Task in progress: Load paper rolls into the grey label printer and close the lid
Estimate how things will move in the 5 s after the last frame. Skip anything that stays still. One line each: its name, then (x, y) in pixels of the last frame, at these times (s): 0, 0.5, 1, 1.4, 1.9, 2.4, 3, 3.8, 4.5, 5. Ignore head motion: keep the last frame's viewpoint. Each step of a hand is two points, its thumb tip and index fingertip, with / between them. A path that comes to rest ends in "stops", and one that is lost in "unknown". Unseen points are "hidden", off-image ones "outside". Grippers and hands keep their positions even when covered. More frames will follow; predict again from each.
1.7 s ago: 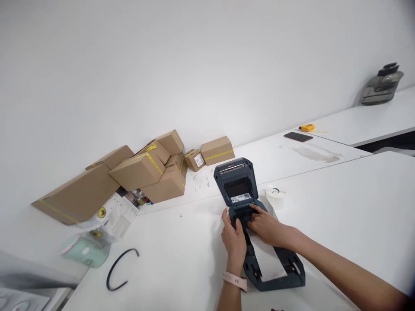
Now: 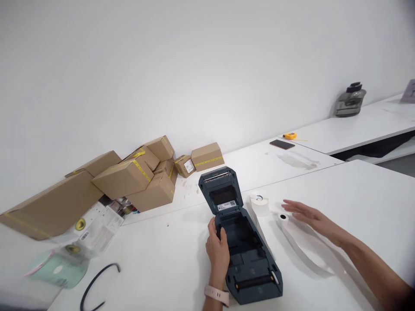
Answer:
grey label printer: (237, 237) (238, 235) (238, 237) (232, 223) (234, 228) (234, 230) (231, 231) (234, 232) (248, 238) (245, 248)
large white label roll: (259, 204) (257, 201) (242, 214) (235, 233) (239, 240) (238, 237) (237, 236) (237, 236) hidden hidden
left hand: (220, 227)/(215, 218) (219, 228)/(213, 218) (219, 229)/(219, 221) (219, 229)/(223, 225) (218, 229)/(222, 225) (219, 230)/(222, 225) (226, 231)/(222, 224) (230, 240)/(222, 223) (240, 245)/(243, 228) (247, 284)/(246, 262)
right hand: (291, 211)/(282, 201) (260, 209)/(251, 196) (247, 228)/(232, 212) (240, 251)/(228, 233) (239, 261)/(226, 237) (236, 255)/(223, 230) (258, 290)/(244, 265) outside/(257, 291) (279, 310)/(266, 295) unknown

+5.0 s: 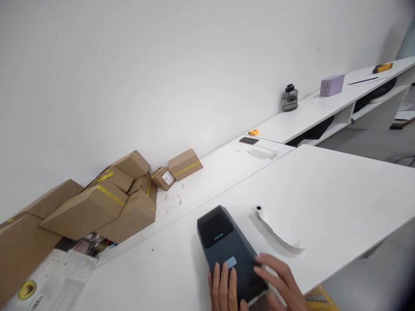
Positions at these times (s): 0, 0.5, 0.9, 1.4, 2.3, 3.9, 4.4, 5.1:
left hand: (238, 289)/(233, 267) (239, 302)/(237, 277) (228, 293)/(228, 273) (223, 306)/(214, 280) (225, 288)/(224, 264) (247, 305)/outside outside outside

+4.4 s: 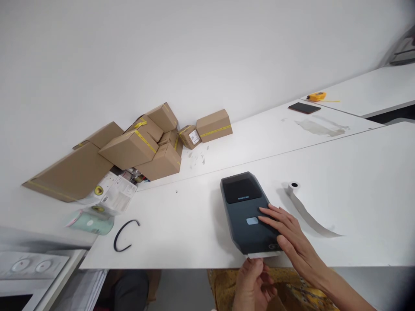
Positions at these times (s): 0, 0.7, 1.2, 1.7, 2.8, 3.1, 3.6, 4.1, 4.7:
grey label printer: (250, 213) (250, 213) (250, 213) (250, 213) (252, 216) (251, 216) (251, 209) (244, 198) (242, 195)
left hand: (259, 259)/(260, 265) (262, 260)/(261, 263) (261, 260)/(263, 265) (262, 260)/(264, 265) (226, 235)/(223, 219) (227, 236)/(222, 219) (212, 203)/(212, 188) (230, 192)/(221, 183) (226, 194)/(227, 195)
right hand: (276, 237)/(259, 219) (274, 236)/(258, 220) (265, 235)/(250, 222) (263, 230)/(250, 222) (276, 232)/(265, 213) (278, 227)/(274, 205) (268, 187)/(257, 166) (246, 130)/(230, 135) (243, 208)/(232, 192)

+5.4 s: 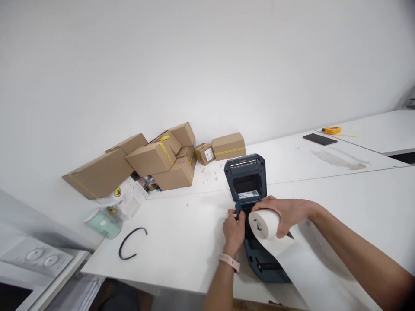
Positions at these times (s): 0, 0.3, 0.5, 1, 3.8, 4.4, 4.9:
grey label printer: (256, 216) (260, 221) (262, 222) (262, 222) (262, 221) (268, 220) (277, 230)
small white paper roll: (316, 218) (316, 218) (316, 218) (316, 218) (264, 229) stops
large white label roll: (265, 224) (304, 213) (312, 195) (289, 191) (289, 198) stops
left hand: (242, 212)/(241, 215) (242, 212)/(241, 215) (243, 212)/(242, 214) (243, 212)/(241, 215) (251, 213)/(241, 207) (250, 177)/(239, 162) (258, 216)/(264, 207)
right hand: (279, 241)/(254, 217) (319, 231)/(280, 198) (320, 207)/(291, 181) (293, 200)/(279, 182) (292, 246)/(264, 247) (300, 296)/(277, 276) (298, 297)/(280, 280)

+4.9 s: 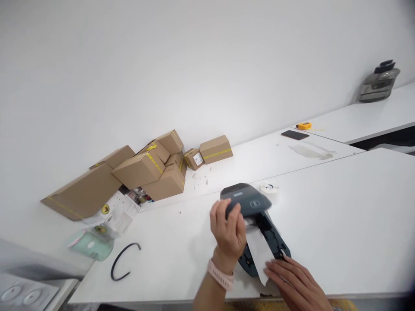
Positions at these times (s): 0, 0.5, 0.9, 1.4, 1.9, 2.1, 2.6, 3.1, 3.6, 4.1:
left hand: (236, 214)/(240, 205) (253, 269)/(260, 256) (259, 276)/(261, 257) (254, 284)/(258, 275) (260, 268)/(281, 287) (260, 271)/(283, 296) unknown
right hand: (281, 285)/(264, 271) (302, 287)/(293, 267) (267, 231)/(270, 213) (275, 247)/(266, 227) (274, 257)/(260, 239) (274, 256)/(260, 239) (267, 250)/(256, 237) (279, 261)/(269, 235) (255, 192)/(253, 172) (240, 168)/(242, 155)

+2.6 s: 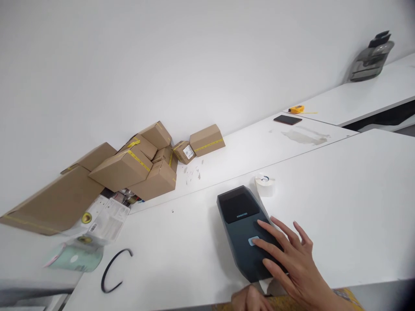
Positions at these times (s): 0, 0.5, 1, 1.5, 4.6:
grey label printer: (249, 232) (252, 234) (248, 228) (244, 220) hidden
large white label roll: (265, 186) (265, 186) hidden hidden (238, 220)
right hand: (268, 256)/(255, 242) (281, 269)/(270, 241) (252, 194)/(250, 169) (234, 164)/(235, 148) (257, 233)/(235, 216)

